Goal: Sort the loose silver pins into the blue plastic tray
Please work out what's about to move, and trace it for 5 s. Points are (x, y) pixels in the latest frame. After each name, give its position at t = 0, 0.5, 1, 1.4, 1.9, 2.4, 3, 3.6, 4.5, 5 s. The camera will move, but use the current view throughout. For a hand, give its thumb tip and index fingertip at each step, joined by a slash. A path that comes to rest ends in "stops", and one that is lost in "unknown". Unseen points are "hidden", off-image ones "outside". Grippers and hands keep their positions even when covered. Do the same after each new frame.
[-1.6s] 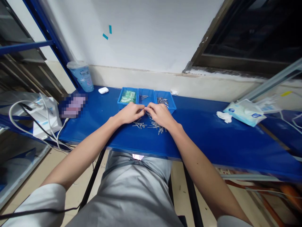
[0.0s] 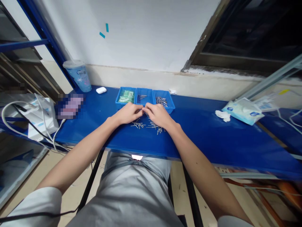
right hand: (143, 108)/(145, 113) (143, 108)/(146, 113) (143, 108)/(146, 114) (143, 108)/(146, 114) (144, 108)/(145, 111) (147, 107)/(145, 107) (146, 106)/(147, 107) (146, 104)/(148, 109) (146, 103)/(148, 111) (147, 105)/(145, 107)

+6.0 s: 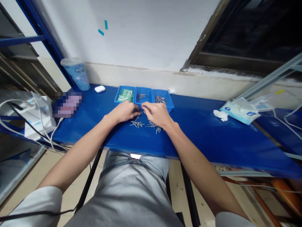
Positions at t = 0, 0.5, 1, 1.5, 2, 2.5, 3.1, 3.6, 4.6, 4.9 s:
left hand: (139, 114)/(138, 113) (140, 112)/(139, 112) (143, 109)/(143, 109) (143, 109)/(143, 108) (144, 110)/(143, 108) (144, 110)/(142, 106) (143, 106)/(143, 108) stops
right hand: (144, 107)/(141, 108) (143, 110)/(141, 111) (142, 106)/(143, 107) (143, 106)/(143, 107) (142, 106)/(142, 107) (142, 107)/(143, 111) (145, 104)/(144, 106) (144, 103)/(146, 108) (144, 102)/(147, 109) (145, 102)/(145, 106)

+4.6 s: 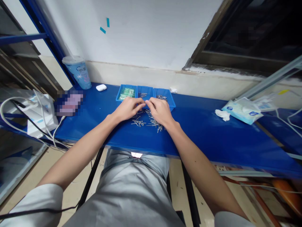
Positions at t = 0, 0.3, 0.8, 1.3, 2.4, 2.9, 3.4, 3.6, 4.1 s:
right hand: (146, 101)/(149, 108) (147, 101)/(146, 105) (146, 102)/(147, 108) (151, 99)/(148, 100) (147, 103)/(145, 107) (149, 102)/(147, 102) (147, 102)/(146, 101) (147, 102)/(146, 103) (147, 102)/(146, 106)

